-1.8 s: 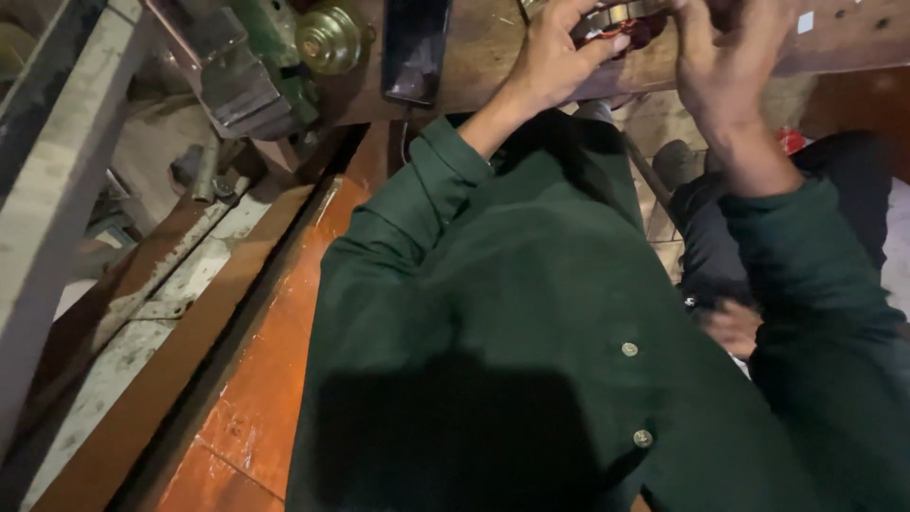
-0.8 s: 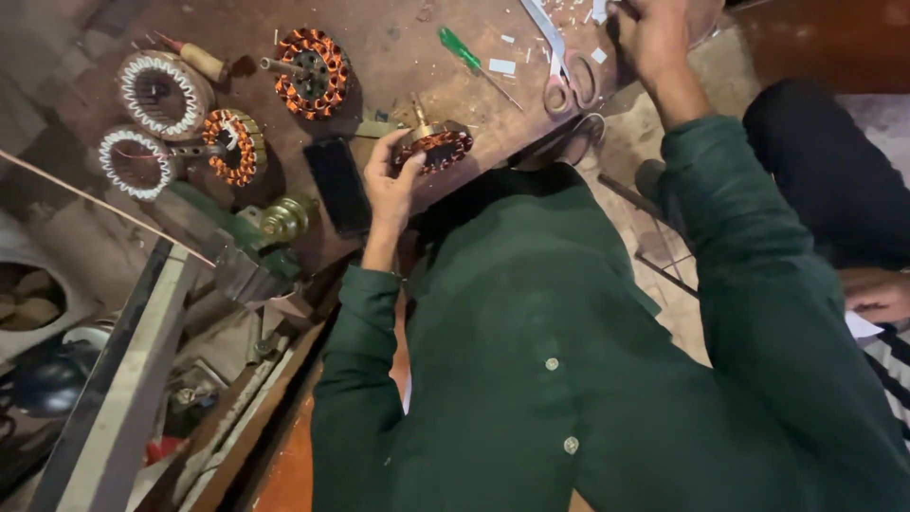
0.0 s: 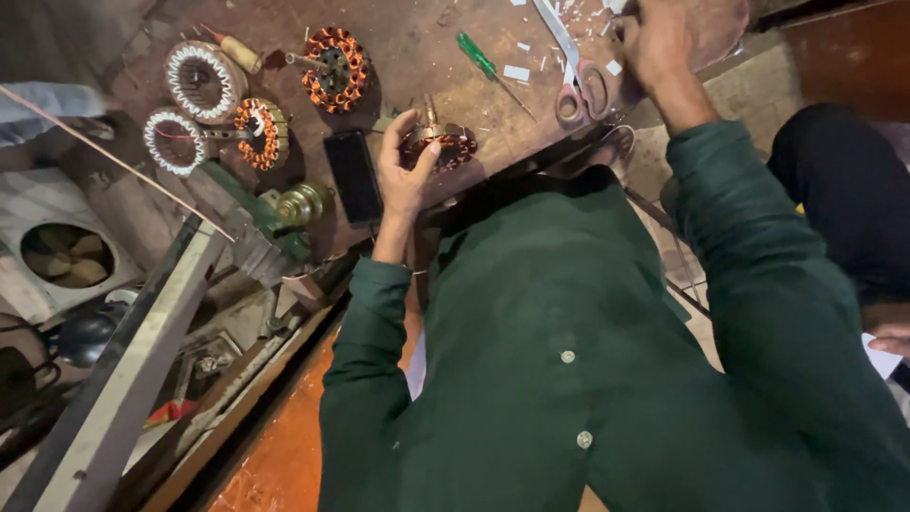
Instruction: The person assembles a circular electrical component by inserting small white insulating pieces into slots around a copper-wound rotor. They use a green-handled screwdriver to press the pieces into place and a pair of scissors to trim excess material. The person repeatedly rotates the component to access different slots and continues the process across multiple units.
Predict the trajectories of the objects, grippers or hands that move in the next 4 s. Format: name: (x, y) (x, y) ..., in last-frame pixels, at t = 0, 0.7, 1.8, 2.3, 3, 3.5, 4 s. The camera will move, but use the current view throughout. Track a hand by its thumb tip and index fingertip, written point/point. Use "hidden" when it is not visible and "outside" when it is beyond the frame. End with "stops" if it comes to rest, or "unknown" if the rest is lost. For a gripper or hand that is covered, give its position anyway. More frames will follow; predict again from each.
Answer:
copper-wound rotor with shaft: (438, 146) (419, 149) stops
pink-handled scissors: (573, 68) (573, 68) (573, 68) (573, 68) (566, 45) (549, 109) (579, 58)
small white insulating piece: hidden (576, 48) (594, 58) (579, 75) (521, 63) (538, 51) (522, 107)
left hand: (436, 144)/(412, 110) (535, 54)/(535, 33) (552, 33)/(550, 16) (573, 81)/(586, 66) (517, 71)/(519, 50) (519, 66)/(525, 49) (522, 108)/(509, 46)
right hand: (629, 19)/(632, 2) (585, 49)/(579, 34) (608, 56)/(611, 43) (586, 72)/(593, 57) (571, 109)/(578, 51) (535, 176)/(553, 72) (566, 101)/(564, 70)

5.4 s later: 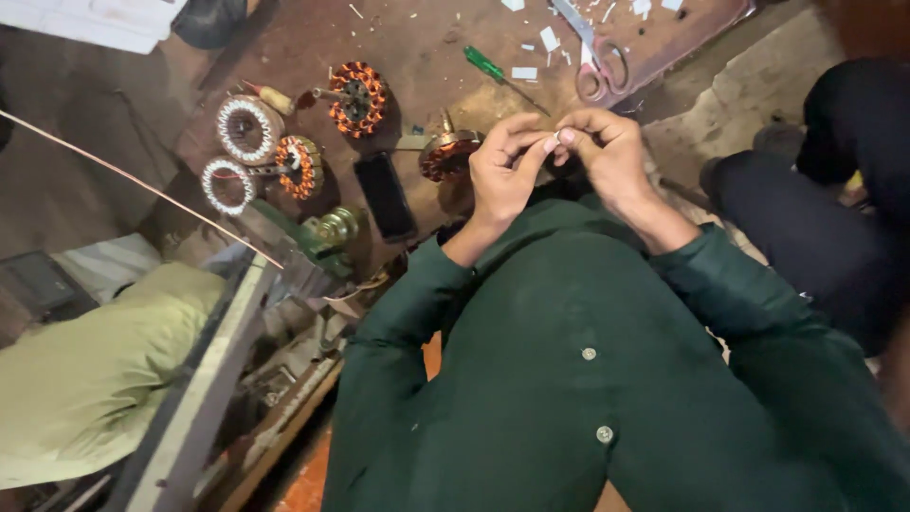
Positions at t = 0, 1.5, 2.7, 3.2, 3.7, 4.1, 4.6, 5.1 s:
copper-wound rotor with shaft: (449, 155) (508, 122) (490, 122) (494, 127) (492, 131) (519, 135) (519, 116) (567, 203)
green-handled screwdriver: (499, 74) (499, 74) hidden hidden hidden hidden (602, 37) (719, 172)
small white insulating piece: (555, 138) (528, 100) (465, 117) (457, 121) hidden hidden hidden hidden
left hand: (547, 140)/(536, 115) (502, 120)/(482, 102) (487, 124)/(475, 111) (494, 126)/(486, 119) (491, 146)/(468, 108) (518, 153)/(493, 95) (524, 128)/(508, 97) (572, 232)/(553, 179)
right hand: (563, 132)/(559, 130) (543, 101)/(539, 93) (490, 111)/(471, 116) (476, 110)/(458, 118) unknown

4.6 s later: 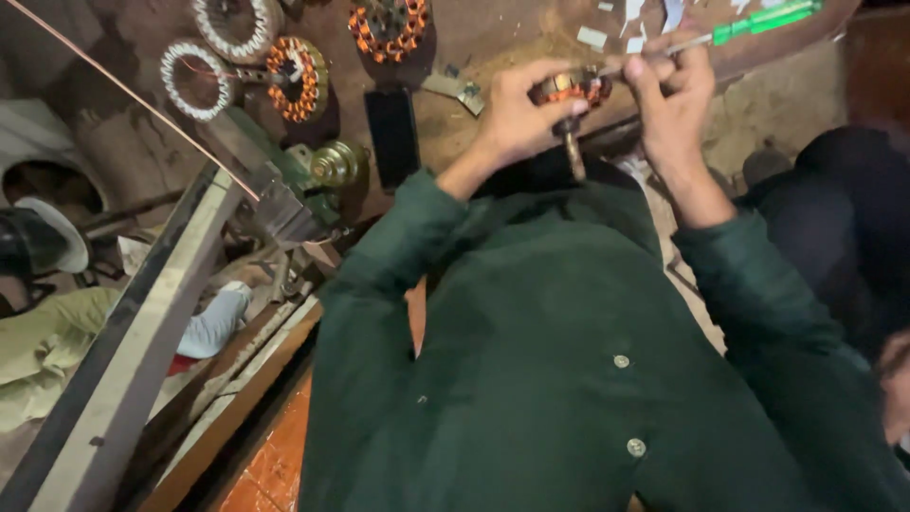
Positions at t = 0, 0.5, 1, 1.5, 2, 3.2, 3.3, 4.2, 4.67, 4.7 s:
copper-wound rotor with shaft: (572, 90) (645, 228) (663, 232) (665, 232) (660, 245) (605, 227) (619, 226) (719, 238) (731, 236) (733, 235)
green-handled screwdriver: (718, 34) (876, 248) (875, 259) outside (847, 369) hidden hidden hidden hidden hidden
small white insulating piece: hidden hidden hidden hidden hidden hidden hidden (736, 254) (751, 250) (753, 246)
left hand: (582, 108)/(572, 67) (653, 257)/(659, 197) (662, 247)/(683, 208) (669, 250)/(689, 204) (661, 264)/(679, 225) (609, 243)/(607, 201) (621, 242)/(620, 198) (712, 264)/(745, 218) (719, 263)/(757, 215) (723, 264)/(761, 215)
right hand: (634, 66)/(652, 53) (712, 246)/(748, 235) (717, 235)/(753, 235) (771, 227)/(827, 223) (708, 280)/(728, 278) (652, 47)/(658, 32) (687, 73)/(690, 70) (762, 280)/(753, 262) stops

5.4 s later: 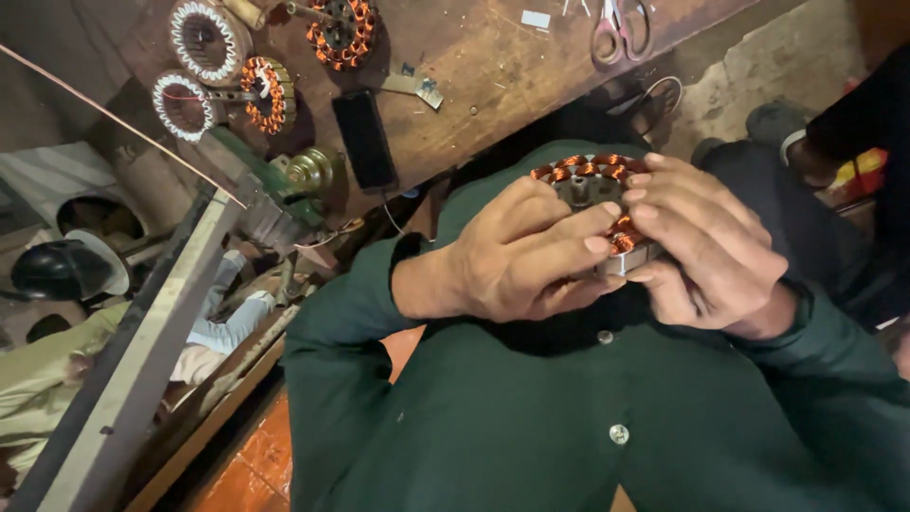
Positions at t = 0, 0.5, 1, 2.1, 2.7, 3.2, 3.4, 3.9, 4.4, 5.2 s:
copper-wound rotor with shaft: (597, 210) (603, 206) (589, 207) (587, 219) (561, 214) (488, 202) (492, 203) (558, 174) (592, 184) (600, 164)
green-handled screwdriver: hidden hidden hidden hidden hidden outside outside (833, 25) (755, 190) (851, 147)
small white insulating piece: (623, 263) (617, 240) (606, 237) (617, 267) (582, 241) hidden hidden hidden hidden hidden
left hand: (613, 276)/(597, 239) (613, 270)/(587, 205) (594, 252)/(568, 195) (606, 283)/(581, 255) (553, 257)/(541, 211) (503, 223)/(477, 186) (509, 220)/(485, 180) (566, 200)/(553, 153) (606, 203)/(609, 158) (594, 194)/(611, 140)
right hand: (632, 260)/(641, 202) (627, 255)/(625, 246) (616, 239)/(635, 233) (625, 277)/(635, 218) (582, 256)/(598, 199) outside outside (699, 94)/(728, 62) (660, 192)/(690, 181) (696, 161)/(746, 151)

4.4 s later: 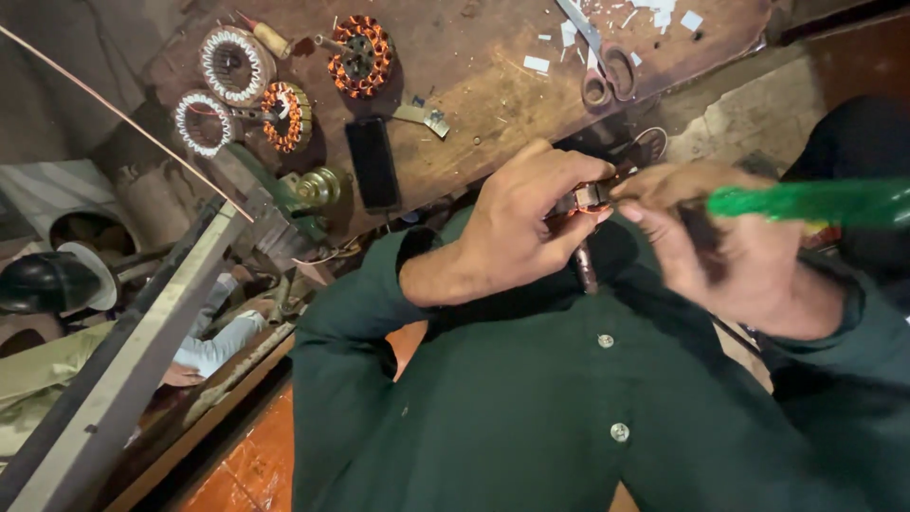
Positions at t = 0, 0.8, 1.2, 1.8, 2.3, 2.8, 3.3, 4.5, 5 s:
copper-wound rotor with shaft: (586, 196) (594, 177) (589, 177) (526, 178) (463, 192) (490, 192) (534, 183) (560, 186) (560, 186)
green-handled screwdriver: (725, 202) (806, 164) (762, 221) outside stops
left hand: (598, 215)/(601, 172) (588, 205)/(603, 156) (579, 205)/(600, 156) (527, 202)/(515, 155) (468, 210)/(449, 172) (496, 208)/(485, 167) (535, 204)/(537, 158) (567, 211)/(569, 168) (562, 214)/(567, 164)
right hand: (645, 206)/(671, 194) (677, 181)/(718, 172) (652, 205)/(666, 190) (625, 41)/(632, 25) (606, 36)/(606, 5) (603, 24)/(594, 13) (607, 203)/(599, 197) (607, 207)/(600, 194) (603, 216)/(588, 195)

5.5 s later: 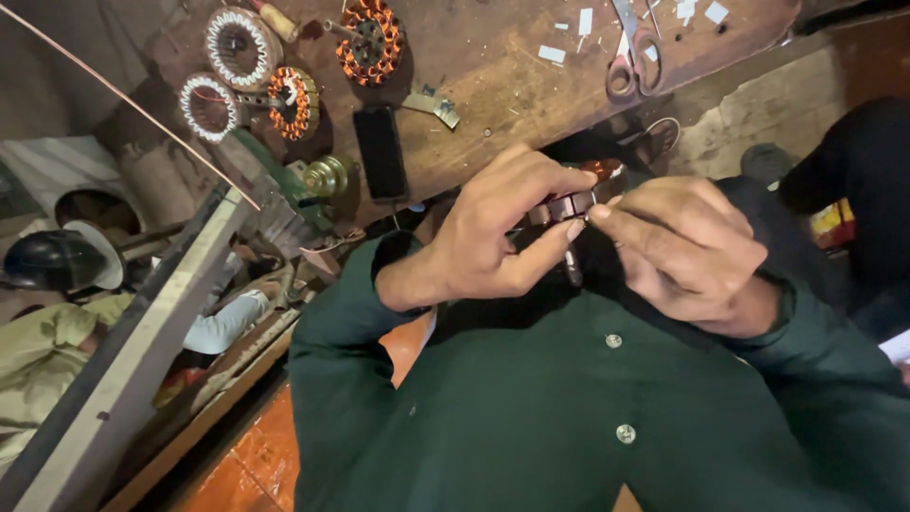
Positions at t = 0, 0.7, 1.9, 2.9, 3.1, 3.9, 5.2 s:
copper-wound rotor with shaft: (576, 199) (592, 206) (506, 77) (528, 99) (527, 95) stops
green-handled screwdriver: (653, 14) (653, 14) (653, 14) (653, 14) (653, 14) hidden (557, 31)
small white insulating piece: (591, 208) (601, 241) hidden hidden hidden hidden hidden
left hand: (571, 228)/(584, 178) (590, 265)/(593, 204) (504, 92)/(469, 34) (531, 81)/(519, 53) (522, 98)/(502, 71) (526, 98)/(518, 73) (535, 101)/(521, 62)
right hand: (625, 233)/(605, 210) (605, 239)/(634, 176) (516, 97)/(521, 83) (579, 28)/(581, 19) (626, 9)/(629, 1) unknown

